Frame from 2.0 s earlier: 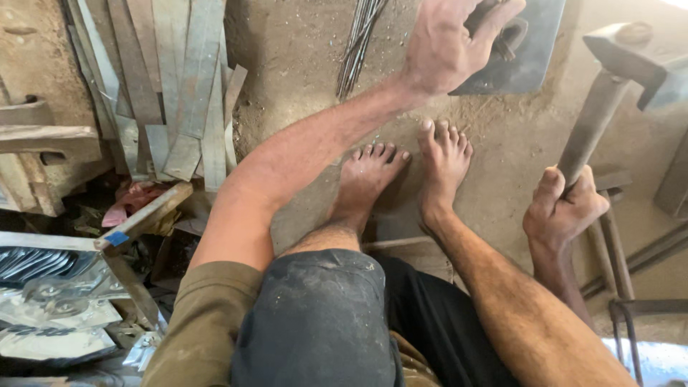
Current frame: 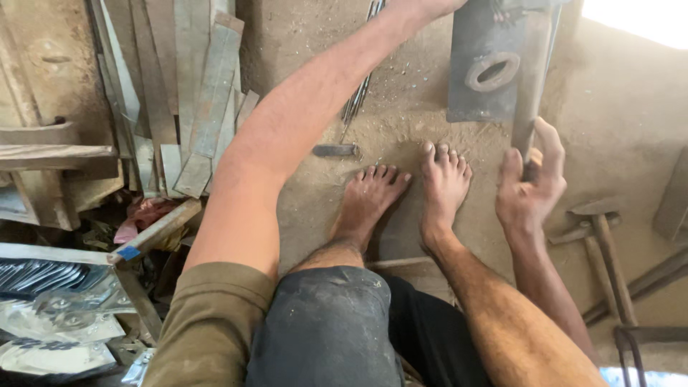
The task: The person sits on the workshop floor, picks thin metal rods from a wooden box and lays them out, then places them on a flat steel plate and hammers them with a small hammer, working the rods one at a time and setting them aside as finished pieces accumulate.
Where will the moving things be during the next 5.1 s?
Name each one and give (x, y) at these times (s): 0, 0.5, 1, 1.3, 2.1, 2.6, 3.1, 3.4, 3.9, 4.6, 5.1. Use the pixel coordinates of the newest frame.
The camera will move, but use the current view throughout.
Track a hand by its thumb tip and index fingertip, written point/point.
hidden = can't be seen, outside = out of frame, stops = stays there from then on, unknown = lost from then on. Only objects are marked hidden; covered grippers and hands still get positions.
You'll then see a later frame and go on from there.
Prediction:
small wooden-handled hammer: (531, 75) (558, 102) (592, 150) (556, 149) stops
bunch of thin dark metal rods: hidden hidden (480, 43) (467, 97) (344, 52) (299, 36) stops
bunch of thin gray metal rods: hidden hidden hidden hidden hidden hidden (369, 49) (393, 40) (364, 25) (434, 15) (514, 3)
right hand: (517, 159)/(545, 136) (524, 173)/(556, 151) (555, 201)/(583, 191) (470, 183)/(482, 163) (429, 156)/(433, 154) (430, 156)/(434, 147) (519, 180)/(521, 173) (523, 184)/(524, 178) (434, 158)/(435, 146) (513, 180)/(517, 173) (509, 175)/(512, 168)

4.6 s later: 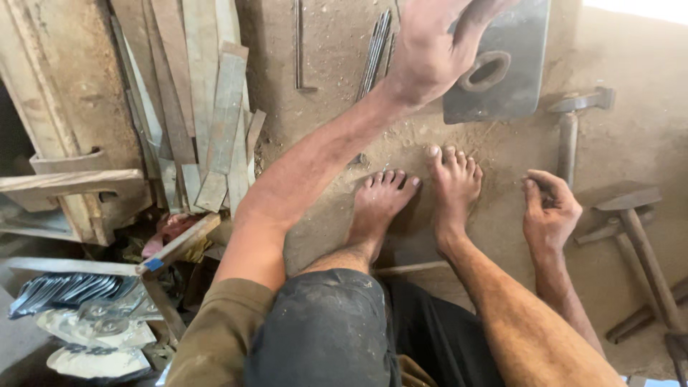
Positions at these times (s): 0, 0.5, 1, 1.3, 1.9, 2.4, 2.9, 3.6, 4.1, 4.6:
small wooden-handled hammer: (569, 145) (569, 145) (569, 145) (569, 145) (568, 164) (545, 144) (544, 135) (585, 148) (553, 152) (656, 206)
bunch of thin gray metal rods: (423, 26) (494, 8) (487, 71) (500, 55) (476, 56) (488, 58) stops
left hand: outside (502, 1)/outside (498, 104)/(505, 82) (501, 61)/(514, 39) (473, 21)/(470, 34) (479, 24)/(483, 29) (481, 19)/(484, 30) (481, 24)/(482, 34) stops
right hand: (528, 179)/(532, 173) (522, 175)/(525, 167) (488, 137)/(478, 143) (510, 127)/(523, 109) (555, 209)/(579, 200) (529, 193)/(531, 201) (532, 199)/(540, 209) (474, 172)/(475, 152) (446, 169)/(443, 150) (448, 168)/(445, 146)

